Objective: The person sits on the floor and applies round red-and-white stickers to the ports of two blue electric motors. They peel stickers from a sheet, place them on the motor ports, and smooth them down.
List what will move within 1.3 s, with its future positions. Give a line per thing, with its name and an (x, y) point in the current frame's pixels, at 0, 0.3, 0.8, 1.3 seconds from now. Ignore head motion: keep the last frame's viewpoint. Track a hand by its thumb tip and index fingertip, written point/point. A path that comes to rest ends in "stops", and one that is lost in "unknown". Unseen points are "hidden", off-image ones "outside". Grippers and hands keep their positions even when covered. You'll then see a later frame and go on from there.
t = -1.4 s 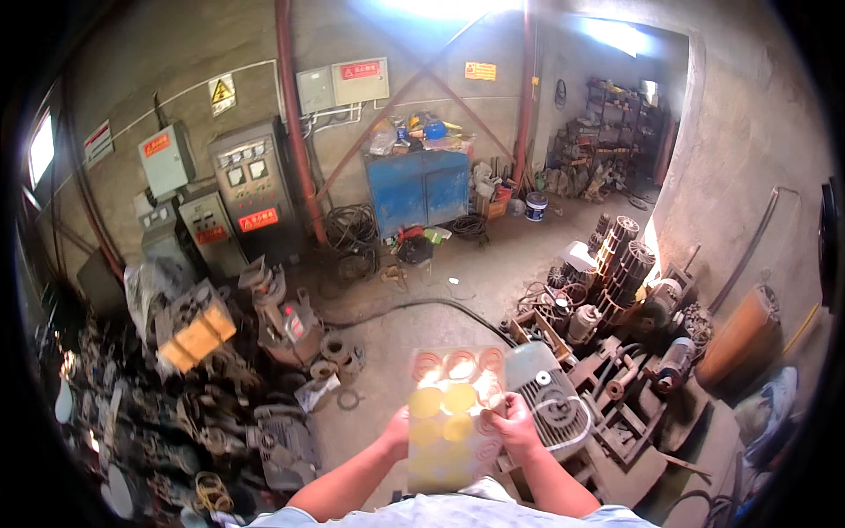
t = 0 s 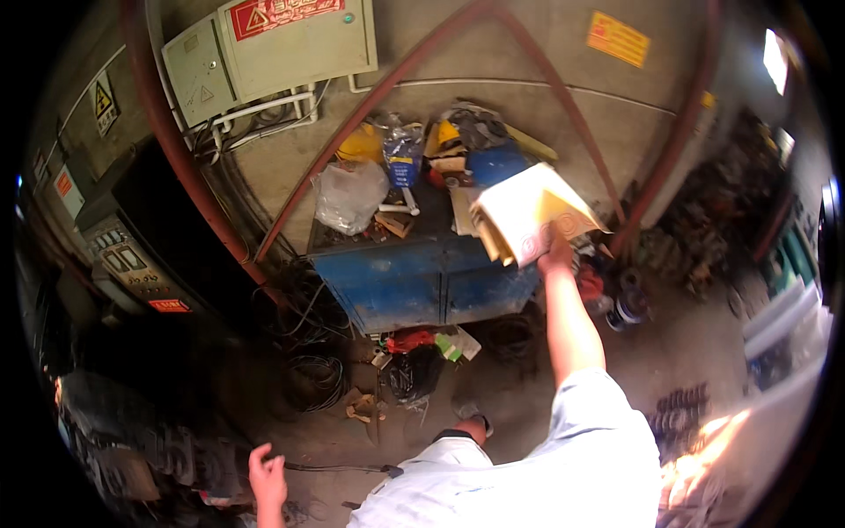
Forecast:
sheet of round red-and-white stickers: (535, 214) (507, 204) hidden hidden
left hand: (282, 464)/(271, 451) (351, 518)/(335, 517) outside outside
right hand: (546, 224)/(540, 218) (508, 200)/(510, 206) (406, 230)/(409, 234) (324, 473)/(334, 475)

